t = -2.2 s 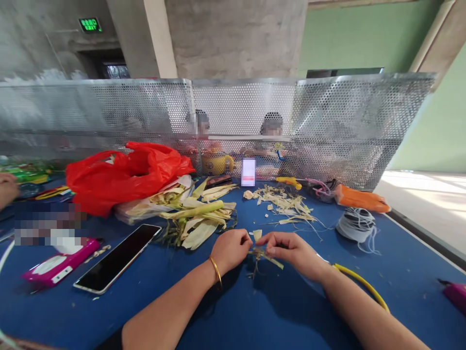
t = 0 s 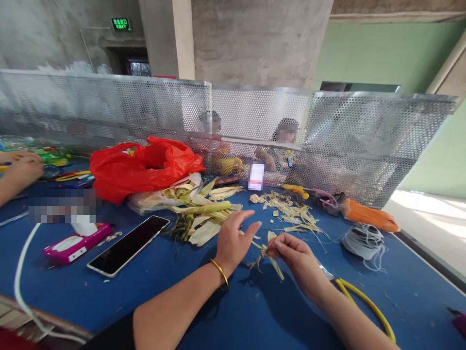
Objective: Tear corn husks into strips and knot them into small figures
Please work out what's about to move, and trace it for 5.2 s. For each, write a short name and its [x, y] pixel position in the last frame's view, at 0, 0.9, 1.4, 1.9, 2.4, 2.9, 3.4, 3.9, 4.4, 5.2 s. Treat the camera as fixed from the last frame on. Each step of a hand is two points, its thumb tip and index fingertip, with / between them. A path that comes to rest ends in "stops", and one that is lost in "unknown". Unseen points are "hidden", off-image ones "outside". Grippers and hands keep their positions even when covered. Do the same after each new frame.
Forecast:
knotted corn husk figure: [264, 251] [265, 247] [258, 239] [259, 204] [256, 213] [262, 219] [262, 219] [261, 219] [261, 210] [257, 206]
scissors with red and yellow handles: [336, 282] [336, 282] [331, 286] [311, 233] [288, 242] [288, 244] [288, 246] [287, 249] [301, 235] [289, 245]
left hand: [257, 223]/[255, 219] [270, 245]/[265, 249] [263, 238]/[258, 242] [263, 204]/[260, 209] [260, 211]/[257, 216] [265, 218]/[262, 223] [266, 217]/[261, 223] [266, 216]/[263, 223] [264, 210]/[263, 212] [263, 207]/[257, 205]
right hand: [273, 242]/[273, 250] [285, 232]/[284, 235] [356, 314]/[341, 297] [305, 244]/[299, 236] [285, 253]/[280, 247] [282, 251]/[278, 250] [279, 251]/[275, 255] [276, 253]/[274, 254] [297, 238]/[288, 230] [292, 241]/[278, 246]

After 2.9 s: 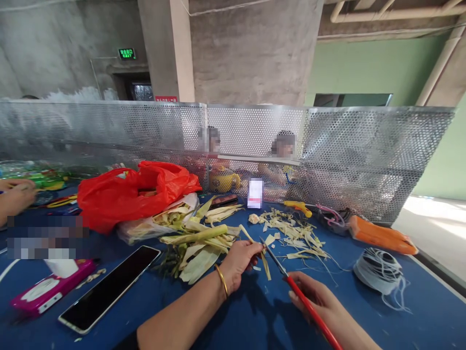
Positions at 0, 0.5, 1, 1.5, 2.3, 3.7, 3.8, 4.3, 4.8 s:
knotted corn husk figure: [261, 249] [260, 248] [260, 248] [259, 238] [255, 234] [259, 238] [258, 237] [257, 234] [265, 246]
scissors with red and yellow handles: [291, 283] [291, 287] [290, 290] [306, 273] [293, 286] [295, 288] [294, 287] [302, 277] [306, 271]
left hand: [264, 247]/[261, 253] [265, 246]/[260, 253] [265, 246]/[262, 253] [262, 238]/[261, 240] [261, 234]/[255, 231] [265, 239]/[259, 235] [264, 238]/[259, 235] [264, 235]/[257, 234] [268, 240]/[264, 247]
right hand: [285, 293]/[281, 288] [281, 295]/[277, 296] [278, 297]/[276, 294] [300, 278]/[291, 262] [295, 283]/[280, 282] [283, 284]/[285, 306] [282, 285]/[280, 300] [301, 276]/[286, 272] [297, 282]/[290, 266]

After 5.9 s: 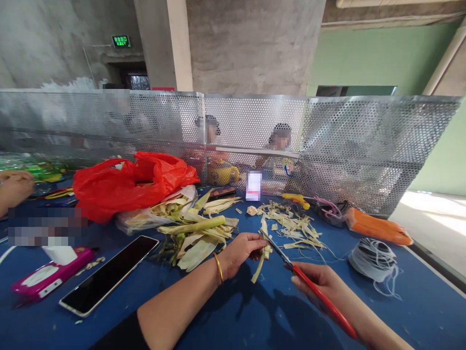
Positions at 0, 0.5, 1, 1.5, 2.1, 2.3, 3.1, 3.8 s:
knotted corn husk figure: [266, 249] [265, 236] [250, 215] [255, 223] [256, 223] [257, 223] [254, 223] [261, 230]
scissors with red and yellow handles: [298, 272] [307, 255] [298, 274] [297, 273] [297, 273] [297, 272] [301, 263] [292, 281]
left hand: [272, 243]/[270, 251] [268, 232]/[265, 240] [252, 219]/[248, 219] [256, 224]/[253, 224] [257, 226]/[253, 225] [257, 226]/[253, 224] [254, 221]/[252, 224] [261, 231]/[263, 230]
right hand: [286, 284]/[292, 291] [301, 257]/[290, 254] [292, 283]/[281, 267] [287, 282]/[285, 258] [286, 281]/[284, 267] [286, 282]/[284, 269] [290, 271]/[288, 257] [297, 281]/[295, 279]

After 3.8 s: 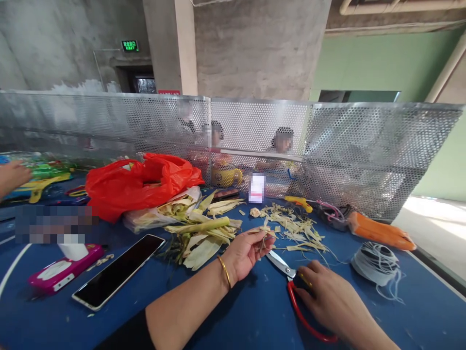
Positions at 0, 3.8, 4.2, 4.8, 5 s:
wide pale corn husk: [202, 253] [202, 253] [208, 250] [262, 238] [284, 280]
right hand: [301, 282]/[299, 281] [280, 252]/[275, 255] outside [279, 265]/[272, 256] [280, 268]/[279, 268]

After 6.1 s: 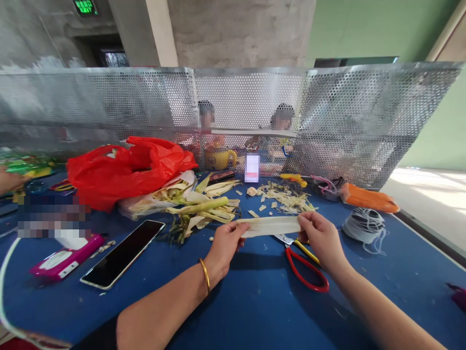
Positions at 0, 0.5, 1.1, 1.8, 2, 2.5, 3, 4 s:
wide pale corn husk: [269, 227] [269, 277] [260, 271] [246, 257] [243, 250] [271, 281] [273, 290] [264, 288]
bunch of thin corn husk strips: hidden hidden hidden [278, 250] [324, 276] [303, 275] [301, 275] [298, 276]
left hand: [252, 222]/[248, 232] [266, 236]/[255, 251] [265, 234]/[259, 244] [253, 224]/[252, 233] [246, 220]/[245, 228] [278, 250]/[271, 253] [271, 242]/[269, 254] [267, 238]/[267, 250]
right hand: [296, 216]/[297, 222] [278, 235]/[274, 236] [270, 239]/[273, 249] [290, 233]/[291, 244] [326, 209]/[327, 226] [270, 240]/[273, 246] [270, 244]/[277, 251] [268, 244]/[273, 246]

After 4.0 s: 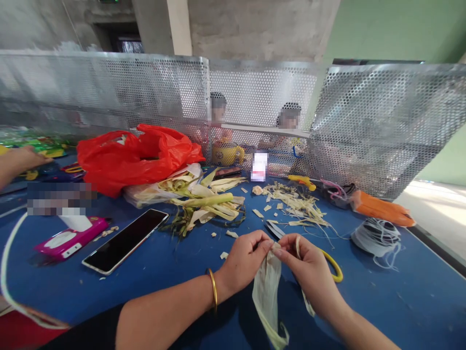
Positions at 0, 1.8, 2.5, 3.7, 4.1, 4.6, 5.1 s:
wide pale corn husk: [267, 294] [248, 241] [284, 293] [284, 296] [278, 289] [257, 261] [249, 258]
bunch of thin corn husk strips: [304, 285] [378, 282] [301, 271] [297, 271] [298, 270] [311, 294] [348, 306]
left hand: [273, 240]/[272, 253] [247, 210]/[244, 224] [284, 253]/[278, 258] [275, 247]/[275, 260] [276, 243]/[275, 254] [253, 219]/[254, 229] [256, 217]/[255, 221]
right hand: [274, 247]/[279, 249] [357, 251]/[350, 259] [278, 246]/[282, 254] [279, 249]/[283, 259] [277, 245]/[282, 255] [296, 293]/[297, 303] [313, 267]/[314, 276]

